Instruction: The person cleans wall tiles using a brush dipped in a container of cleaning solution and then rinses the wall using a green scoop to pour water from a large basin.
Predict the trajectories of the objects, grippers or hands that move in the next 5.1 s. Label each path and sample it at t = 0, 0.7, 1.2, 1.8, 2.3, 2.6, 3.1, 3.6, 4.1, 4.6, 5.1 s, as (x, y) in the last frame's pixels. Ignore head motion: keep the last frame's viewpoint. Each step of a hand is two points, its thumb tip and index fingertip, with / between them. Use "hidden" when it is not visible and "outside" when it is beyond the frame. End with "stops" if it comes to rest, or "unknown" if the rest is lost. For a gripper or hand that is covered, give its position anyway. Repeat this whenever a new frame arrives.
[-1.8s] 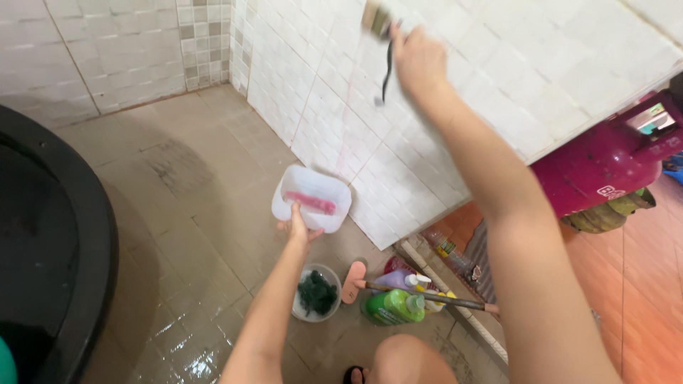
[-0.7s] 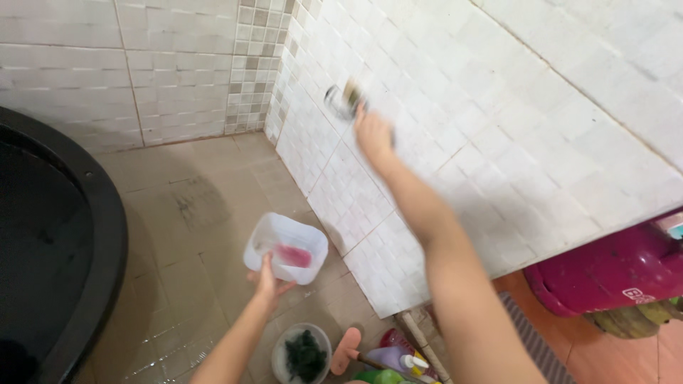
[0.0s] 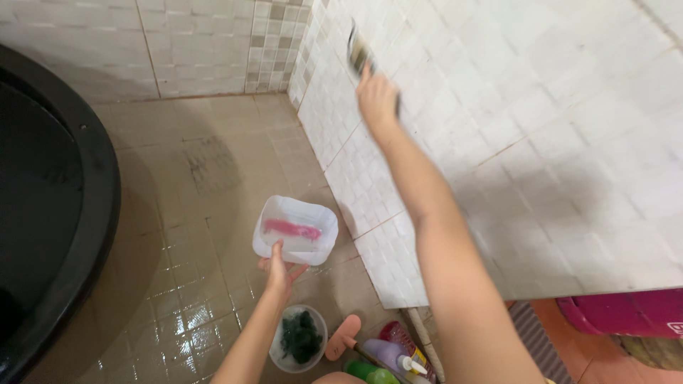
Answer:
paintbrush with black cord: (363, 64) (364, 105) (404, 64) (406, 73) (375, 61) (360, 56) (348, 133) (407, 179) (347, 221) (244, 304) (218, 321)
translucent square plastic container: (296, 230) (303, 244) (316, 246) (356, 219) (355, 204) (345, 200) (332, 202) (289, 248) (257, 274) (200, 327) (200, 327)
left hand: (281, 241)/(271, 251) (289, 254)/(277, 263) (303, 256)/(291, 263) (338, 227)/(324, 238) (335, 213)/(323, 223) (328, 210)/(314, 221) (318, 212)/(305, 223) (272, 255)/(265, 259) (231, 278)/(231, 277) (169, 268)/(138, 247) outside
right hand: (369, 87)/(372, 64) (375, 118)/(373, 97) (415, 89)/(413, 68) (422, 99)/(419, 73) (386, 86)/(384, 67) (374, 74)/(371, 61) (356, 145)/(353, 129) (421, 199)/(413, 184) (356, 234)/(351, 220) (249, 308)/(245, 300) (104, 348)/(83, 317)

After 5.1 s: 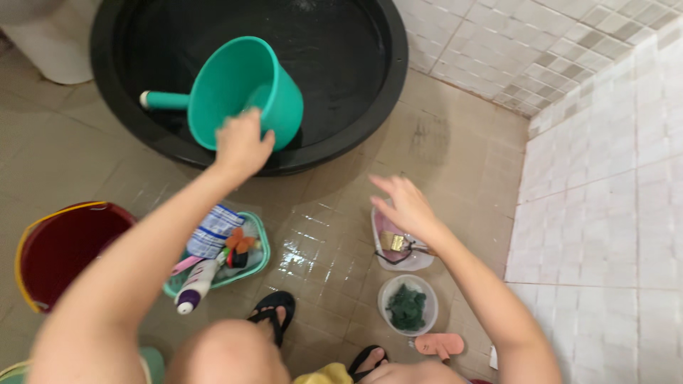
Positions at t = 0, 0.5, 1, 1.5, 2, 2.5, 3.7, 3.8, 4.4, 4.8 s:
paintbrush with black cord: (408, 245) (408, 245) (408, 245) (408, 245) hidden hidden (615, 324) (671, 355) outside outside
translucent square plastic container: (401, 239) (401, 239) (401, 239) (401, 239) (401, 239) hidden (640, 293) outside outside outside
green water scoop: (245, 97) (285, 90) (298, 93) (331, 83) (405, 201) (403, 274) outside outside outside outside
left hand: (278, 130)/(260, 107) (271, 148)/(274, 116) (261, 132)/(227, 80) (341, 131)/(327, 108) (400, 217)/(403, 189) (400, 217)/(425, 208) outside/(653, 280) outside/(652, 279) outside/(682, 312) outside
right hand: (375, 202)/(375, 177) (318, 69)/(318, 63) (346, 80)/(350, 82) (449, 47)/(447, 60) (472, 151)/(467, 128) (510, 268)/(499, 253) outside unknown

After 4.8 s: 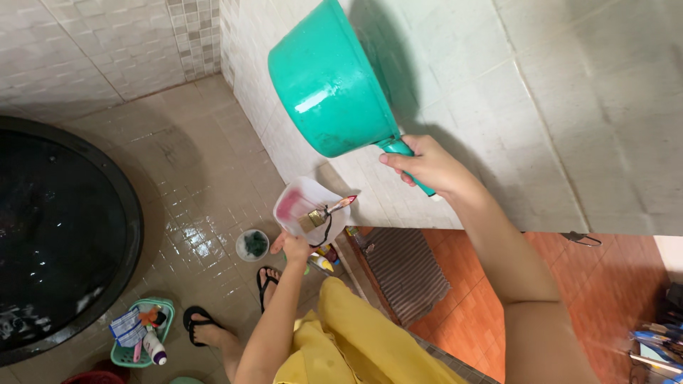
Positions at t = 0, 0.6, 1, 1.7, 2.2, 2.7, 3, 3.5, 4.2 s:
paintbrush with black cord: (328, 210) (338, 233) (274, 264) (154, 300) (135, 269) (123, 258) (120, 259) (131, 259) (127, 270)
translucent square plastic container: (312, 212) (324, 229) (257, 263) (131, 312) (111, 285) (102, 273) (98, 276) (113, 275) (108, 291)
green water scoop: (332, 83) (378, 118) (323, 112) (223, 47) (224, 32) outside outside (7, 3) outside
left hand: (301, 234)/(292, 226) (303, 251)/(291, 239) (238, 289)/(225, 273) (116, 348)/(104, 336) (101, 319)/(92, 307) (88, 306)/(75, 296) (88, 308)/(73, 301) (104, 306)/(91, 300) (105, 321)/(93, 315)
right hand: (383, 161)/(394, 165) (420, 204)/(430, 212) (379, 180)/(391, 184) (262, 74)/(277, 80) (262, 72)/(276, 80) (216, 7)/(232, 5) outside outside outside

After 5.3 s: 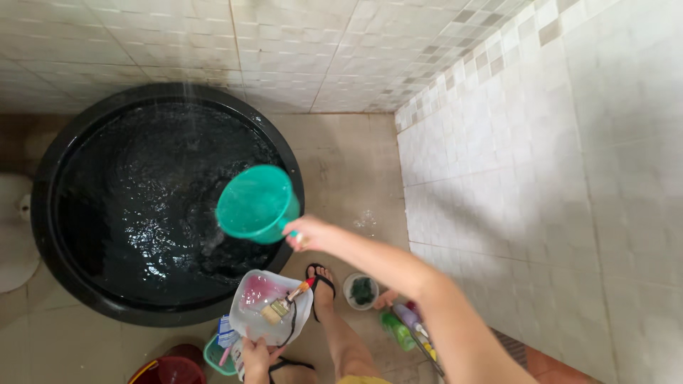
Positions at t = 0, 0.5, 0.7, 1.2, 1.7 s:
paintbrush with black cord: (289, 298) (299, 317) (294, 331) outside outside
translucent square plastic container: (270, 308) (281, 322) (274, 337) outside outside
green water scoop: (258, 204) (388, 107) (433, 151) (474, 185) (414, 254)
left hand: (265, 336)/(251, 323) (267, 355)/(252, 338) (260, 373)/(243, 355) outside outside
right hand: (284, 232)/(288, 233) (397, 139)/(401, 137) (440, 165)/(443, 167) (485, 178)/(487, 175) (423, 277)/(424, 281)

